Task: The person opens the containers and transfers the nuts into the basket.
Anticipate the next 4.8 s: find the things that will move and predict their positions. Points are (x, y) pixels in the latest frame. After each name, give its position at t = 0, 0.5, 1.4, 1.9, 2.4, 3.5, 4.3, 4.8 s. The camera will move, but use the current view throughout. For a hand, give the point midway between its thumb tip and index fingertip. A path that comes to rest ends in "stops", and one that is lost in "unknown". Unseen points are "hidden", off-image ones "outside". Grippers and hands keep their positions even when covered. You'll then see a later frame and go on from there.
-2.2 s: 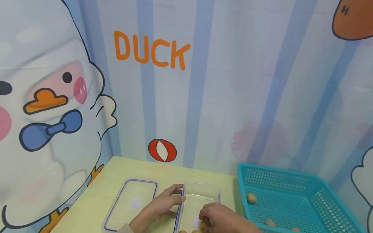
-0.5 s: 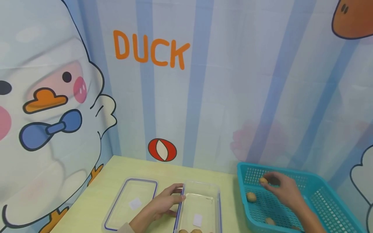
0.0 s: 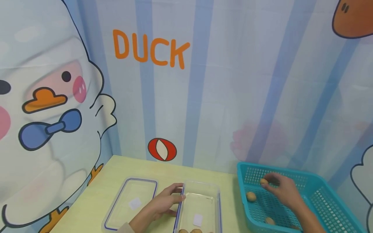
light brown walnut: (264, 183) (252, 187) stops
light brown walnut: (183, 231) (183, 231) (183, 231) (183, 231) (183, 231) (184, 228) (203, 207) (230, 191)
right hand: (255, 177) (248, 172) (203, 193) (188, 209) (180, 219) (181, 220) (199, 200) (224, 185)

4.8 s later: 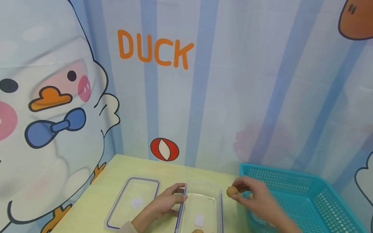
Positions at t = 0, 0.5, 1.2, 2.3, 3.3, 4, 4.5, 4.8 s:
light brown walnut: (233, 192) (254, 185) (270, 188) hidden (264, 197) stops
light brown walnut: (198, 231) (198, 231) (198, 231) (198, 231) (198, 231) (198, 230) (197, 225) (201, 216)
right hand: (227, 186) (246, 178) (261, 181) (234, 183) (194, 217) (195, 222) (193, 217) (197, 208)

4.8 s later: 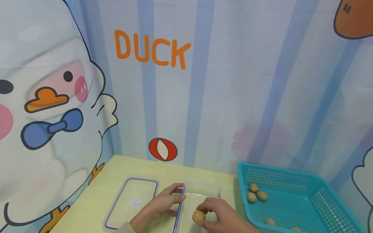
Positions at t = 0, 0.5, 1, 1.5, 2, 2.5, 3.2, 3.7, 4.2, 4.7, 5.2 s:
light brown walnut: (199, 216) (221, 196) (248, 187) (258, 192) (259, 196) (252, 207) stops
light brown walnut: hidden hidden hidden hidden (211, 232) (211, 232) (211, 232) hidden hidden hidden (209, 215)
right hand: (195, 208) (216, 190) (240, 181) (251, 188) (250, 190) (250, 185) (211, 201) (200, 217) (200, 223) (200, 225) (204, 206)

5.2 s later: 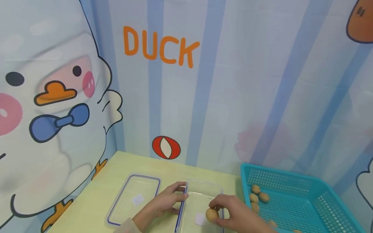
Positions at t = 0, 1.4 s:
light brown walnut: (212, 215) (269, 195)
right hand: (207, 206) (261, 187)

